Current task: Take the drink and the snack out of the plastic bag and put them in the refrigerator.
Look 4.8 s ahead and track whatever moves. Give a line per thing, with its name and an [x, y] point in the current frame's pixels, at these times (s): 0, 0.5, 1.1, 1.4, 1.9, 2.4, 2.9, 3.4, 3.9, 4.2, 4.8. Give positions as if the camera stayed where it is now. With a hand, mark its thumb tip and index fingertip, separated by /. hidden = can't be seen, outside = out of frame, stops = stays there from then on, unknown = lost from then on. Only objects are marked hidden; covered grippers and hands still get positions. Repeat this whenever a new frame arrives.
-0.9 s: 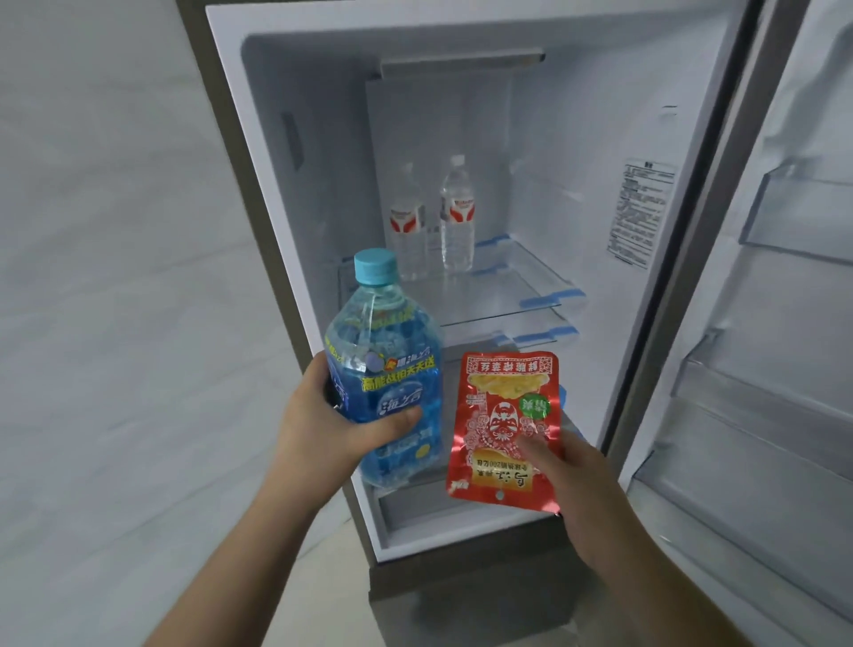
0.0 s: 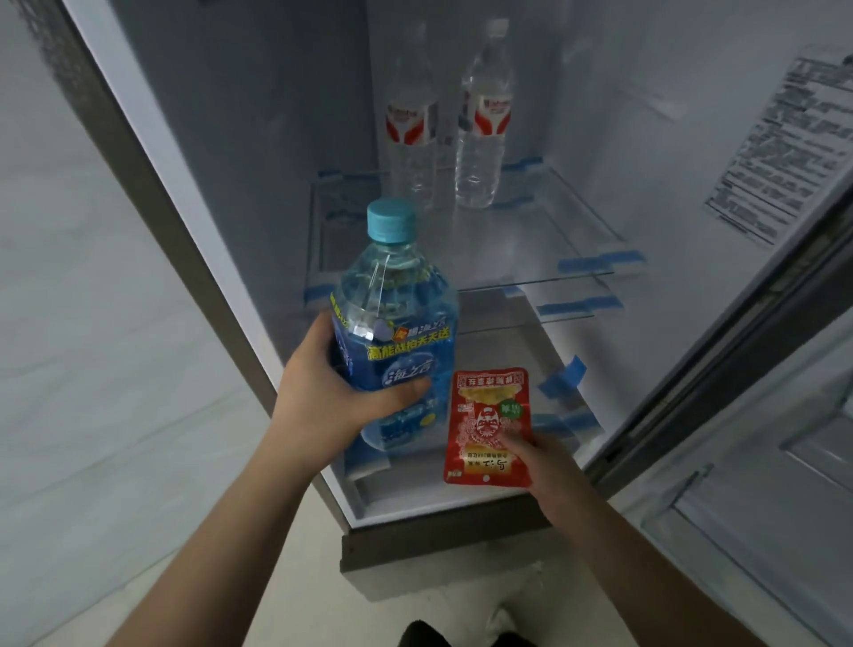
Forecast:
blue drink bottle: [396, 334] [382, 328] [371, 328] [381, 332] [433, 304] [476, 232] [477, 180] [466, 185] [461, 181] [461, 172] [462, 169]
red snack packet: [488, 427] [463, 401] [437, 386] [438, 394] stops
left hand: [433, 393]/[378, 320] [427, 370]/[364, 317] [415, 368]/[354, 319] [425, 371]/[363, 322] [458, 351]/[414, 289] [509, 273]/[464, 213] [514, 211]/[466, 159] [493, 208]/[456, 167] [489, 202]/[452, 160] [486, 200]/[458, 160] [450, 252]/[420, 206]
right hand: [495, 432]/[493, 435] [469, 398]/[466, 407] [451, 379]/[448, 386] [458, 385]/[451, 390] [466, 373]/[460, 340] [497, 323]/[496, 283] [494, 258]/[493, 228] [483, 250]/[484, 223] [478, 241]/[482, 216] [478, 235]/[483, 218] [492, 265]/[500, 243]

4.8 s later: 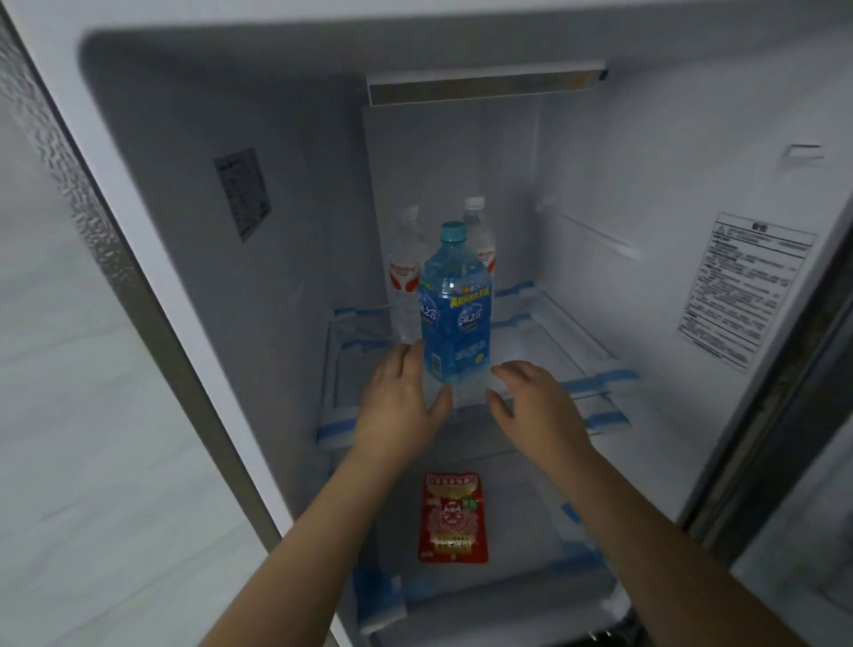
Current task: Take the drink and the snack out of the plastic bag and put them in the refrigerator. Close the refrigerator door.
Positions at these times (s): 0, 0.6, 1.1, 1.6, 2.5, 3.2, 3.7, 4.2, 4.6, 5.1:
refrigerator door: [806, 547] [806, 547] [806, 547] [806, 547] [806, 547] [806, 547] [806, 547] outside outside [541, 592]
left hand: [448, 387]/[419, 346] [504, 511]/[504, 454] outside/[716, 612] outside outside outside unknown
right hand: [490, 394]/[496, 371] [541, 536]/[555, 473] outside outside outside outside unknown

